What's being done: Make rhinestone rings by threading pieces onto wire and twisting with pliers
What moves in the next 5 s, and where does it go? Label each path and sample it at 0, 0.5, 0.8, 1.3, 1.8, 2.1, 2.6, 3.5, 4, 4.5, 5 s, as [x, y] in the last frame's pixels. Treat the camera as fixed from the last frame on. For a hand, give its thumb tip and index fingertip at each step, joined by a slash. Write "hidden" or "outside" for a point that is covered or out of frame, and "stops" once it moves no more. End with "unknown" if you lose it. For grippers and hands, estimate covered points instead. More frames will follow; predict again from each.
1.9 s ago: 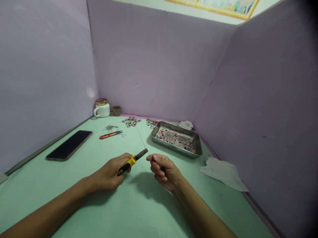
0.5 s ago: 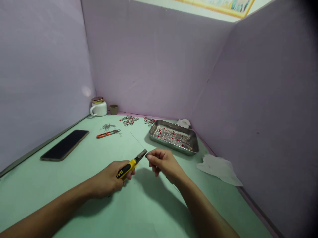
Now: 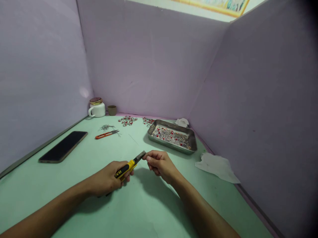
yellow and black pliers: [129, 166] [129, 159] [133, 158] [139, 159] [134, 158] [135, 155] [134, 161] [134, 157] [133, 159] stops
thin wire with rhinestone: [145, 155] [141, 147] [144, 146] [148, 146] stops
left hand: [120, 185]/[129, 180] [120, 174]/[128, 170] [127, 171]/[130, 170] [136, 171]/[139, 161] [129, 170]/[133, 166] [124, 171]/[137, 159] [129, 180]/[138, 170] [127, 173]/[133, 167] [128, 177]/[136, 167] stops
right hand: [145, 159]/[143, 160] [142, 148]/[141, 152] [145, 148]/[144, 154] [150, 144]/[147, 148] [151, 148]/[146, 152] [151, 147]/[148, 153] [153, 147]/[149, 151] [153, 147]/[152, 152] [152, 147]/[150, 152] [152, 148]/[150, 153] [151, 148]/[148, 150]

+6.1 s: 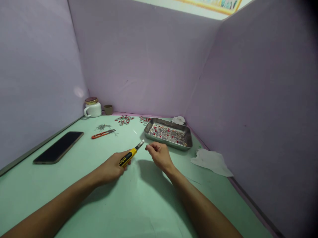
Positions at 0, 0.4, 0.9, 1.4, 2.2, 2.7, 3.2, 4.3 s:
left hand: [123, 171]/[133, 164] [121, 171]/[135, 156] [123, 175]/[132, 165] [120, 169]/[133, 149] [123, 172]/[131, 165] [124, 173]/[131, 165] [124, 174]/[134, 167] [122, 170]/[134, 155]

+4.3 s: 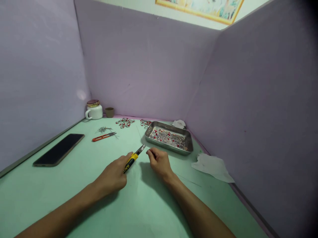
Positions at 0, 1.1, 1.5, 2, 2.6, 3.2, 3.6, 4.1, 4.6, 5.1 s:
left hand: [122, 174]/[135, 159] [124, 172]/[136, 158] [122, 172]/[136, 153] [126, 178]/[132, 171] [124, 182]/[134, 172] [123, 174]/[135, 154] [123, 181]/[136, 172] [126, 183]/[138, 170] [123, 183]/[138, 169] [124, 182]/[139, 168]
right hand: [149, 152]/[147, 157] [149, 151]/[148, 157] [149, 150]/[148, 155] [150, 150]/[149, 155] [150, 149]/[148, 154] [149, 150]/[147, 156] [149, 149]/[147, 152] [148, 150]/[150, 154] [154, 149]/[151, 151] [150, 151]/[148, 155]

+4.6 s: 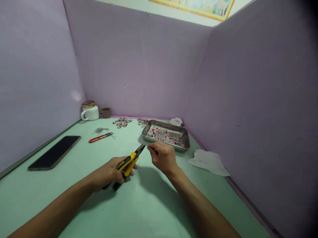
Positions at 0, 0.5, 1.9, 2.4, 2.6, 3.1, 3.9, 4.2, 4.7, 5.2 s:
yellow and black pliers: [128, 163] [127, 164] [128, 164] [128, 164] [128, 164] [128, 163] [128, 158] [125, 160] [124, 157] [123, 157]
left hand: [121, 183]/[135, 168] [122, 182]/[137, 166] [120, 183]/[135, 170] [121, 182]/[134, 171] [121, 182]/[134, 170] [128, 177]/[132, 171] [126, 170]/[132, 161] [123, 173]/[126, 171] [121, 171]/[129, 164] [119, 172]/[123, 167]
right hand: [150, 147]/[148, 150] [146, 150]/[145, 154] [147, 148]/[147, 151] [147, 149]/[147, 151] [146, 149]/[147, 152] [146, 150]/[147, 152] [146, 149]/[145, 153] [146, 149]/[146, 153] [145, 151]/[146, 155] [145, 152]/[146, 157]

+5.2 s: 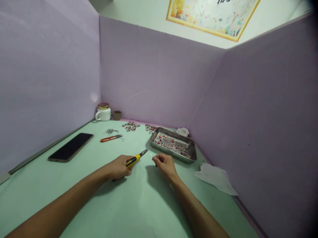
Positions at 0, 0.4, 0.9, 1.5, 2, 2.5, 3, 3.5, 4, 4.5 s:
left hand: [129, 173]/[133, 169] [130, 173]/[135, 168] [131, 173]/[135, 169] [131, 173]/[136, 168] [129, 173]/[133, 169] [130, 173]/[135, 169] [133, 175]/[136, 172] [135, 174]/[141, 169] [138, 176]/[141, 173] [134, 171]/[141, 161]

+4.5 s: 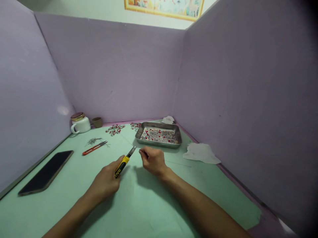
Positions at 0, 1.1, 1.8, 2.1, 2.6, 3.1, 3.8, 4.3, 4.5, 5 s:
yellow and black pliers: [123, 163] [123, 164] [121, 166] [120, 169] [123, 165] [121, 168] stops
left hand: [121, 176]/[127, 163] [120, 177]/[127, 168] [121, 181]/[122, 176] [121, 182]/[123, 177] [117, 178]/[127, 164] [123, 181]/[126, 178] [121, 181]/[125, 175] [122, 182]/[126, 178] [120, 181]/[124, 177] [121, 181]/[123, 178]

